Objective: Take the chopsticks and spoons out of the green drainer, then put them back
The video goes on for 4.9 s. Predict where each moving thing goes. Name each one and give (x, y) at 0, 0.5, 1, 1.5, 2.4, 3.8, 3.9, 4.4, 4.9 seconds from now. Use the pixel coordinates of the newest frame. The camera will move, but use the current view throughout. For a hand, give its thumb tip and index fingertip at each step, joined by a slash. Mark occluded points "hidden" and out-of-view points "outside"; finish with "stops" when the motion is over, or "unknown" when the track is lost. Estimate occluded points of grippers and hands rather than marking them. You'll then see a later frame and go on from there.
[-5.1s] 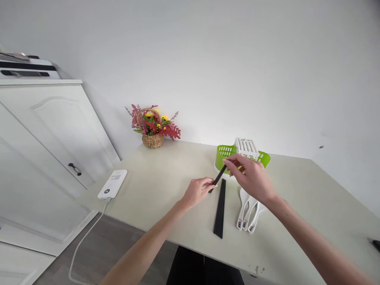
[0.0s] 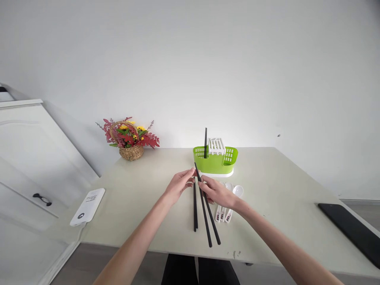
pair of black chopsticks: (205, 205) (202, 197) (201, 192) (201, 186) (199, 173) (199, 141) (201, 141) (205, 143) (205, 143)
left hand: (196, 169)/(200, 174) (200, 169)/(198, 171) (194, 165)/(193, 165) (194, 165)/(194, 165) (188, 163)/(189, 162) (205, 135)/(201, 136) (206, 135)/(201, 136) (197, 137)/(196, 137) (197, 183)/(190, 184)
right hand: (199, 182)/(204, 188) (200, 185)/(201, 189) (197, 189)/(201, 201) (201, 193)/(205, 206) (218, 191)/(217, 204) (256, 198)/(254, 200) (256, 198)/(254, 201) (257, 199)/(254, 201) (257, 202)/(255, 202)

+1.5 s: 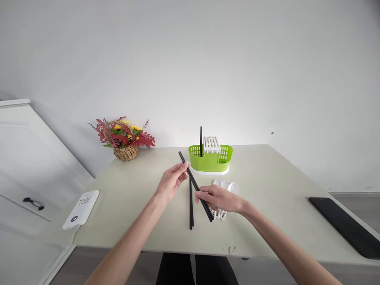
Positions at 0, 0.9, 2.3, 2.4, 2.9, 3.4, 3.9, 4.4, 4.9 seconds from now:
pair of black chopsticks: (196, 186) (193, 173) (194, 141) (196, 141) (200, 143) stops
pair of black chopsticks: (191, 203) (191, 203) (191, 203) (191, 203) (191, 203) (191, 203) (180, 201) (164, 188) (175, 187)
left hand: (188, 165)/(189, 165) (182, 163)/(183, 162) (199, 134)/(195, 136) (200, 135)/(196, 136) (192, 137)/(191, 137) (192, 182)/(185, 184) (187, 193)/(191, 187) (179, 189)/(178, 186) (181, 187)/(182, 187)
right hand: (195, 192)/(199, 206) (212, 190)/(212, 202) (250, 195)/(248, 197) (250, 195)/(248, 198) (250, 196)/(248, 198) (251, 200)/(249, 199) stops

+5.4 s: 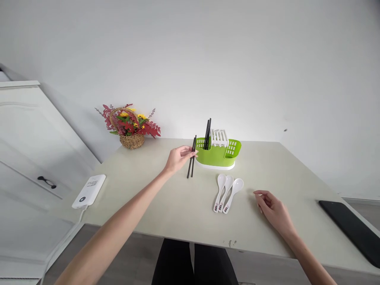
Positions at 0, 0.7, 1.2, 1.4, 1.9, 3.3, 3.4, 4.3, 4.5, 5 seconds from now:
pair of black chopsticks: (192, 157) (183, 157) (195, 165) (204, 169) (204, 173) (204, 133) stops
white soup spoon: (232, 195) (232, 195) (232, 195) (232, 195) (232, 195) hidden hidden (233, 198) (242, 196) (213, 133)
left hand: (197, 152)/(195, 152) (185, 154)/(183, 153) (194, 157)/(191, 155) (205, 164)/(202, 162) (202, 166)/(203, 166) (207, 130)/(204, 131) (201, 128)/(199, 129) (171, 166)/(173, 171) stops
right hand: (257, 196)/(255, 195) (257, 196)/(255, 195) (246, 195)/(243, 192) (225, 195)/(217, 191) (223, 195)/(212, 198) (248, 197)/(245, 199) (249, 197)/(245, 199) (239, 183)/(242, 191) (250, 179)/(252, 186) (226, 120)/(229, 126)

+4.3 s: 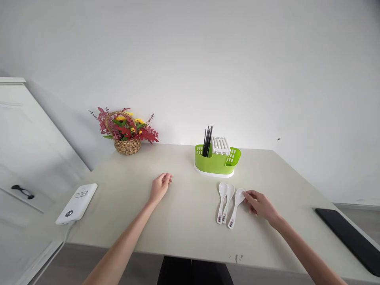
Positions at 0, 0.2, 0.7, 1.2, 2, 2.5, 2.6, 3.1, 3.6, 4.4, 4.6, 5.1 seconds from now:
white soup spoon: (236, 207) (246, 205) (218, 141) (203, 149) (198, 150) (197, 149) (197, 149) (198, 152) (205, 156) stops
right hand: (242, 192)/(244, 199) (254, 188)/(255, 194) (233, 129)/(234, 134) (209, 146)/(210, 145) (207, 154)/(206, 151) (204, 144)/(198, 140) (200, 147)/(195, 143) (199, 153)/(203, 153) (207, 155)/(208, 159) (229, 184)/(220, 182) (243, 191)/(231, 185) (233, 187)/(233, 193)

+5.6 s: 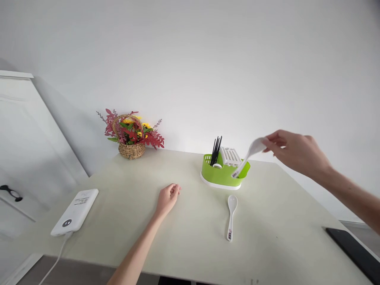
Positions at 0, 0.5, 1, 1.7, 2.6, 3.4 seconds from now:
white soup spoon: (247, 157) (211, 155) (209, 163) (211, 163) (211, 163) hidden
white soup spoon: (231, 217) (231, 217) (231, 217) (231, 217) (226, 156) (204, 159)
right hand: (262, 143)/(262, 145) (218, 149)/(217, 151) (215, 162)/(211, 165) (235, 191)/(229, 190) (237, 145)/(237, 147) (205, 156)/(206, 158)

